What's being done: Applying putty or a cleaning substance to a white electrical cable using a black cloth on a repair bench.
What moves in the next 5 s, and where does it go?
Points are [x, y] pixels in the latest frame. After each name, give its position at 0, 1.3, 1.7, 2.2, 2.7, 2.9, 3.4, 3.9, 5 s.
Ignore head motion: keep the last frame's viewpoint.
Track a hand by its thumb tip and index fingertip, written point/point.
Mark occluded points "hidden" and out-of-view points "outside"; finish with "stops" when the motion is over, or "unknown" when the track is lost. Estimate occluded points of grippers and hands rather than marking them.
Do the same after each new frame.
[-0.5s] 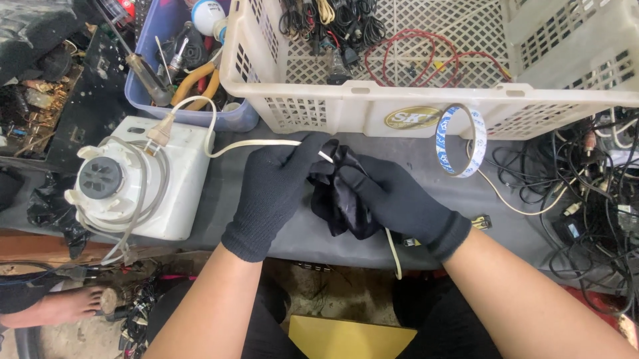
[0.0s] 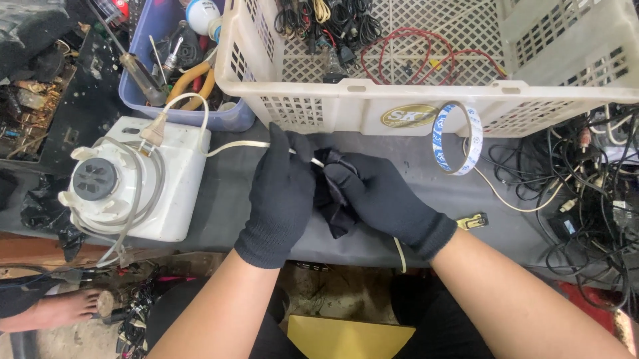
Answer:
white electrical cable with plug: [262, 145] [245, 174] [227, 185] [217, 190] [212, 165] [213, 192] [222, 172] [219, 164] [185, 216]
black cloth: [336, 196] [330, 199] [328, 199] [329, 201] [337, 194] [336, 197] [336, 206] [332, 211] [337, 205]
left hand: [271, 132]/[298, 160] [224, 138]/[225, 166] [196, 142]/[192, 174] [115, 142]/[117, 185] [247, 130]/[283, 126] [250, 143]/[274, 144] [250, 124]/[270, 170] [255, 134]/[263, 165] [123, 162]/[118, 212]
right hand: [332, 165]/[323, 169] [327, 182]/[323, 180] [326, 185]/[325, 178] [333, 180]/[331, 194] [349, 165]/[348, 172] [340, 165]/[338, 174] [323, 175]/[330, 194] [317, 183]/[340, 198] [337, 178]/[344, 190]

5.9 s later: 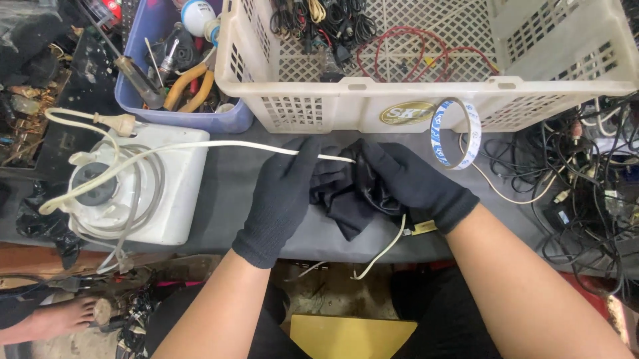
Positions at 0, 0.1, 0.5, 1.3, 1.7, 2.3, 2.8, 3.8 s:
white electrical cable with plug: [215, 143] [218, 135] [220, 146] [203, 125] [195, 112] [200, 107] [202, 107] [209, 101]
black cloth: [351, 189] [359, 187] [361, 190] [333, 197] [341, 192] [339, 190] [341, 189] [348, 192]
left hand: [313, 134]/[322, 129] [317, 132]/[331, 131] [353, 142]/[346, 128] [316, 135]/[313, 172] [315, 140]/[305, 173] [313, 136]/[301, 169] [319, 130]/[305, 165] [335, 145]/[322, 169]
right hand: [365, 147]/[353, 175] [368, 146]/[352, 174] [373, 148]/[356, 157] [330, 188]/[327, 134] [351, 140]/[342, 146] [325, 180]/[324, 153] [342, 146]/[329, 162] [344, 149]/[327, 154]

